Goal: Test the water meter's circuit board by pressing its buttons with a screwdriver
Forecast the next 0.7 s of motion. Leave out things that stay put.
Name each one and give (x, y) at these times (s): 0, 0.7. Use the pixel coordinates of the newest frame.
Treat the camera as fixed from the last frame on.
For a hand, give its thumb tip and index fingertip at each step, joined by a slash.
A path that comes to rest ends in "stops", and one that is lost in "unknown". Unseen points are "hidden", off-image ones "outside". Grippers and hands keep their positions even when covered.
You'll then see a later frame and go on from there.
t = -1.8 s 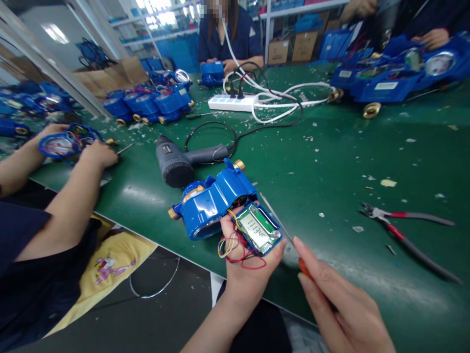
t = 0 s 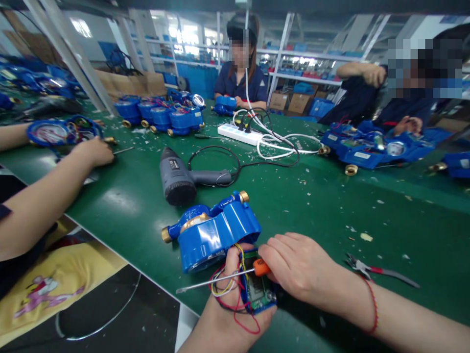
LCD circuit board in blue tray: (258, 285) (248, 281)
orange-handled screwdriver: (248, 272) (276, 201)
left hand: (268, 296)/(259, 252) (268, 318)/(251, 250)
right hand: (267, 257)/(267, 258) (221, 169)/(217, 161)

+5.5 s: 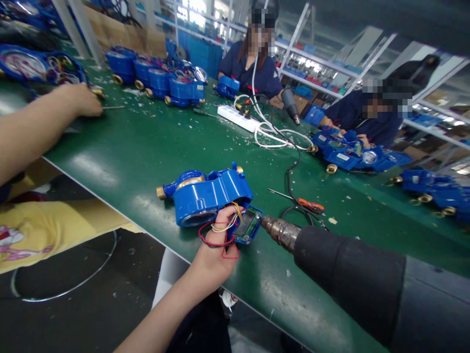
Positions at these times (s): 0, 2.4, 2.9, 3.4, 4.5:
left hand: (230, 240)/(244, 208) (232, 241)/(243, 208) (234, 239)/(244, 209) (241, 248)/(243, 209) (251, 246)/(233, 205)

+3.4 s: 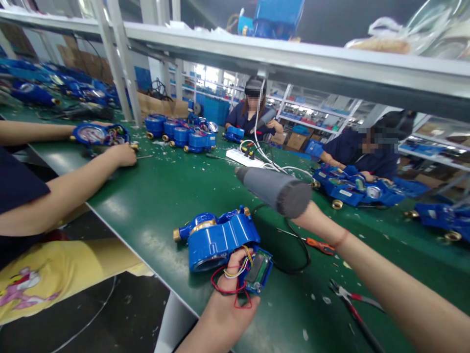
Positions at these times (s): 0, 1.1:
left hand: (251, 296)/(251, 251) (261, 294)/(241, 247)

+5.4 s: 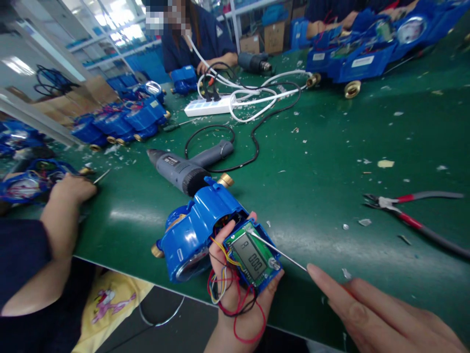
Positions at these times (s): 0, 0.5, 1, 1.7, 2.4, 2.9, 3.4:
LCD circuit board in blue tray: (253, 257) (252, 256) (254, 262) (259, 271) (265, 266) (265, 270) (267, 271)
orange-handled screwdriver: hidden hidden (341, 272) (245, 251) (264, 207) (251, 247) (250, 256)
left hand: (284, 266)/(234, 228) (286, 263)/(228, 224) (293, 275)/(234, 227) (298, 283)/(243, 233) (292, 281)/(252, 236) (293, 284)/(254, 235) (294, 283)/(257, 237)

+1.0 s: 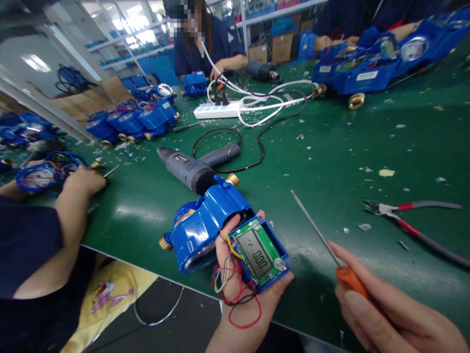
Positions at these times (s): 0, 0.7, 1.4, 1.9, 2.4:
LCD circuit board in blue tray: (258, 255) (263, 264) (268, 261) (268, 264) (269, 265)
orange-handled screwdriver: (340, 269) (251, 244) (270, 205) (255, 242) (254, 250)
left hand: (295, 268)/(241, 222) (299, 276)/(248, 229) (293, 277)/(256, 232) (294, 279)/(258, 231) (295, 278)/(261, 233)
right hand: (346, 288)/(333, 246) (273, 239)/(272, 243) (284, 219)/(301, 233) (279, 237)/(280, 246) (282, 240)/(278, 249)

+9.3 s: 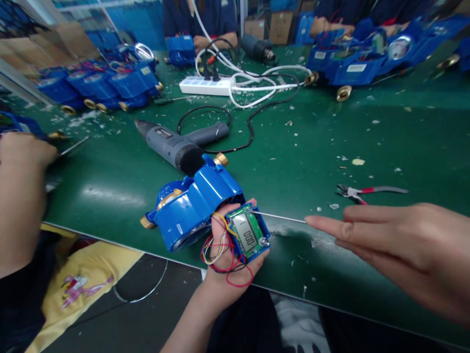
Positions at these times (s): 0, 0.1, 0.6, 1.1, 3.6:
orange-handled screwdriver: hidden (315, 221) (306, 245) (293, 257) (287, 252)
left hand: (271, 250)/(243, 213) (271, 251)/(242, 213) (270, 247)/(240, 212) (266, 246)/(234, 213) (266, 243)/(230, 211)

